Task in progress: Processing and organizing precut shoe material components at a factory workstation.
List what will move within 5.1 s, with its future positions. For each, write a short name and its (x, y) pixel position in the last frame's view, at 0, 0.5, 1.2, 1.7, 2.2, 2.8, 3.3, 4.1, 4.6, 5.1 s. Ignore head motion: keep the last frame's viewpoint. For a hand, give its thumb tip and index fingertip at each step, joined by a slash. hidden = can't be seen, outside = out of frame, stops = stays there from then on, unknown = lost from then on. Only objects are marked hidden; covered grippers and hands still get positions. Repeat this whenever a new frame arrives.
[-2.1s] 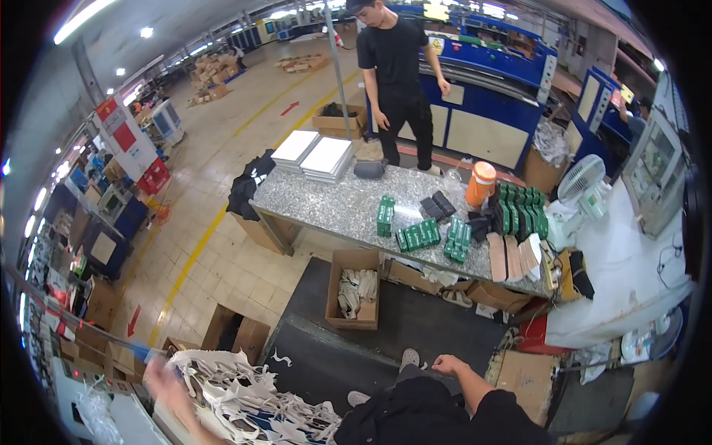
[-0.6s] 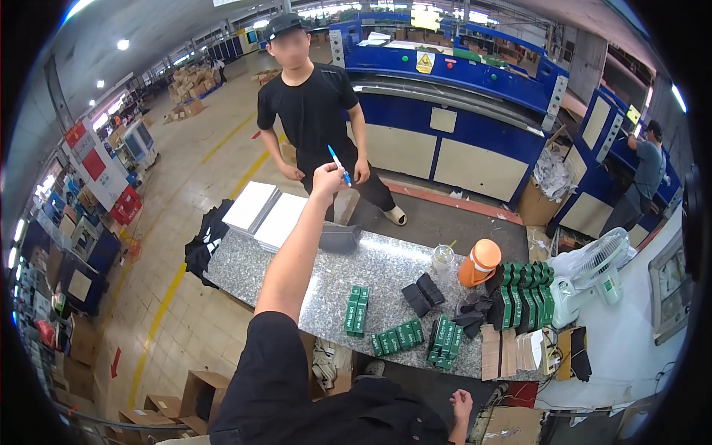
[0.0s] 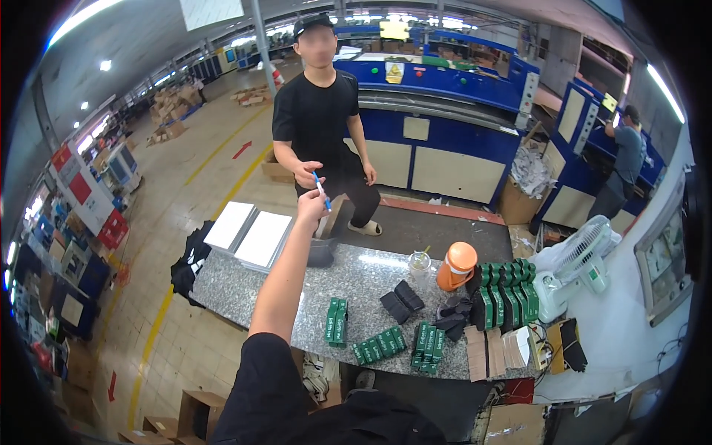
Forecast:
left hand: (328, 191)/(330, 190) (377, 244)/(378, 251) (406, 422)/(405, 420) outside unknown
right hand: (621, 401)/(620, 401) (444, 421)/(446, 419) unknown

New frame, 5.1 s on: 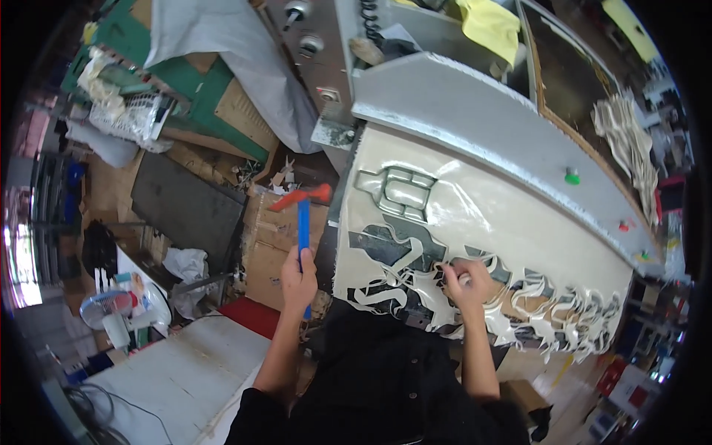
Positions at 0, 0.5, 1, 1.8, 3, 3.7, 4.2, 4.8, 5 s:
hammer with blue handle and red head: (304, 233) (322, 225) (327, 225) (550, 71) (545, 74) stops
green metal cutting die: (399, 192) (399, 192) (399, 192) (399, 192) (418, 177) (410, 171) (416, 176) stops
left hand: (308, 247)/(313, 248) (323, 246)/(317, 257) (321, 241)/(316, 249) (544, 79)/(537, 65) (418, 209)/(423, 194) (415, 202)/(419, 186) stops
right hand: (447, 267)/(458, 273) (409, 227)/(417, 223) (409, 219)/(414, 218) (443, 254)/(454, 240) (439, 230)/(417, 224) (440, 211)/(414, 205) (412, 223)/(425, 222) (418, 217)/(424, 216) (420, 218)/(423, 219)

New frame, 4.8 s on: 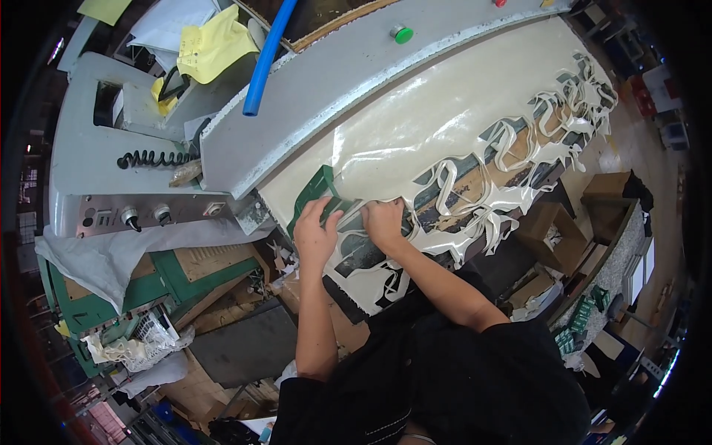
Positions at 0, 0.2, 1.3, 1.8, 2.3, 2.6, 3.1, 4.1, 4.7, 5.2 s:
green metal cutting die: (318, 197) (317, 196) (322, 193) (323, 195) (320, 198) (321, 193) (249, 224) (463, 224) (476, 200) (411, 246)
small stack of cream cut pieces: (352, 211) (351, 210) (337, 215) (341, 217) (342, 216) (345, 216) (302, 243) (475, 187) (486, 176) (523, 118)
left hand: (338, 211)/(329, 198) (336, 211)/(327, 198) (329, 211)/(322, 198) (328, 213)/(321, 200) (336, 220)/(325, 198) (332, 218)/(322, 194) (281, 253)/(249, 232) (472, 229)/(455, 225) (486, 216)/(479, 203) (407, 257)/(405, 249)
right hand: (362, 207)/(365, 202) (364, 207)/(367, 204) (342, 214)/(341, 209) (337, 217)/(340, 213) (355, 204)/(342, 202) (360, 207)/(353, 207) (341, 262)/(334, 237) (496, 223)/(479, 215) (494, 203)/(488, 211) (532, 109)/(525, 107)

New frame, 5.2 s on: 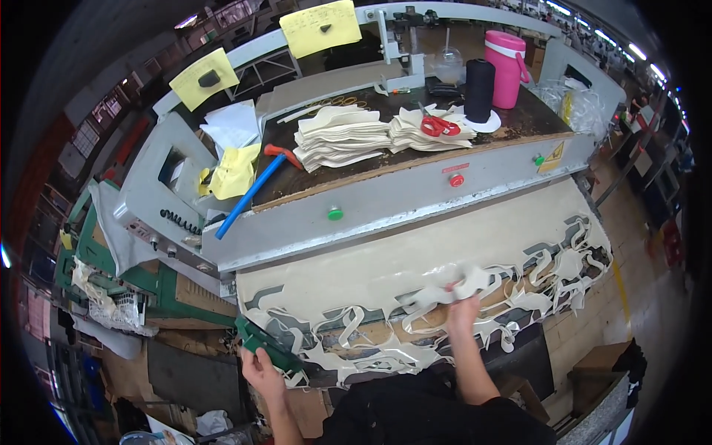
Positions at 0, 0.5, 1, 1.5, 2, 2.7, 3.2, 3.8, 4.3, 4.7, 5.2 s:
green metal cutting die: (267, 344) (337, 320) hidden hidden hidden hidden hidden hidden (327, 331) stops
small stack of cream cut pieces: (447, 291) (453, 268) (269, 360) (189, 390) (122, 353) (113, 331) (105, 324) (108, 347) (114, 378) (134, 413) (203, 424)
green and white pen: hidden hidden hidden hidden hidden hidden hidden (68, 303) (103, 361) (121, 388) (176, 410)
left hand: (260, 347)/(265, 344) (364, 330)/(361, 325) (281, 374)/(251, 376) (193, 405)/(197, 402) (114, 377)/(115, 377) (74, 277)/(72, 276) (78, 256)/(79, 257) (70, 300)/(71, 299) (109, 365)/(102, 361) (125, 393)/(124, 397) (176, 417)/(179, 417)
right hand: (461, 284)/(454, 281) (458, 267)/(453, 259) (268, 347)/(262, 349) (177, 373)/(180, 377) (118, 341)/(119, 345) (110, 330)/(112, 332) (101, 320)/(103, 321) (102, 352)/(103, 345) (115, 400)/(111, 383) (132, 432)/(139, 423) (205, 436)/(208, 422)

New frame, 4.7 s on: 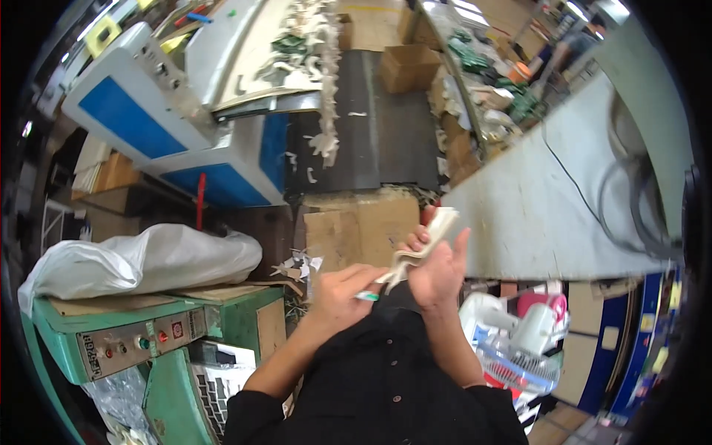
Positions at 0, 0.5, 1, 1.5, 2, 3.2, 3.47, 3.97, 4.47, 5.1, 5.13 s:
small stack of cream cut pieces: (419, 249) (381, 142) (357, 95) (351, 75) (346, 57) outside outside (180, 12) outside stops
green and white pen: (367, 296) (372, 182) (357, 130) (344, 88) (334, 55) outside outside outside (156, 26) hidden hidden
left hand: (377, 283)/(386, 270) (383, 177)/(378, 163) (369, 106)/(356, 102) (329, 70)/(330, 73) (341, 51)/(337, 43) outside outside (161, 43)/(159, 49) (162, 23)/(153, 31) outside outside
right hand: (471, 229)/(432, 209) (391, 119)/(369, 122) (345, 87)/(330, 91) (335, 66)/(332, 68) (348, 62)/(338, 55) (307, 44)/(295, 45) (299, 26)/(290, 29) (315, 30)/(308, 38) (312, 29)/(305, 35) stops

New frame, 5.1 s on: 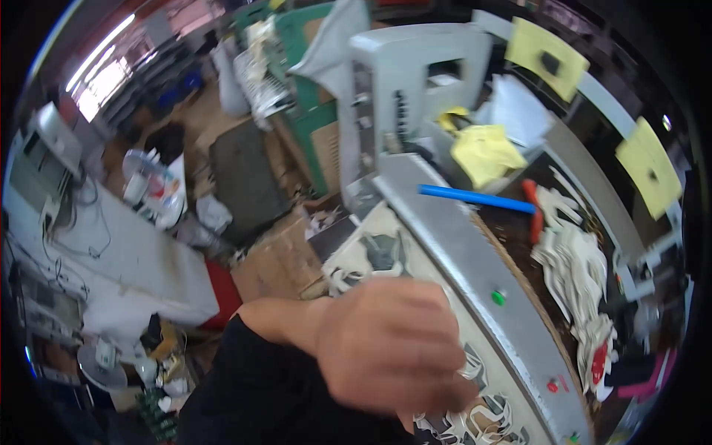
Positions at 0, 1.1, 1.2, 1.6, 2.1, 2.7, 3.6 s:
crumpled bundle of cream scrap fabric: (263, 50) (263, 50) (263, 50) (263, 48) (225, 46) (202, 52) (348, 40)
large white woven sack: (332, 61) (332, 61) (332, 61) (332, 61) (332, 61) (332, 61) (349, 63)
left hand: (458, 355)/(444, 356) (216, 172)/(213, 175) (213, 173)/(210, 173) (220, 144)/(219, 140) (211, 82)/(205, 74) (211, 76)/(212, 63) (350, 36)/(342, 30)
right hand: (396, 360)/(403, 358) (239, 114)/(240, 111) (228, 87)/(230, 80) (257, 51)/(262, 31) (215, 50)/(214, 46) (188, 41)/(188, 30) (351, 15)/(354, 15)

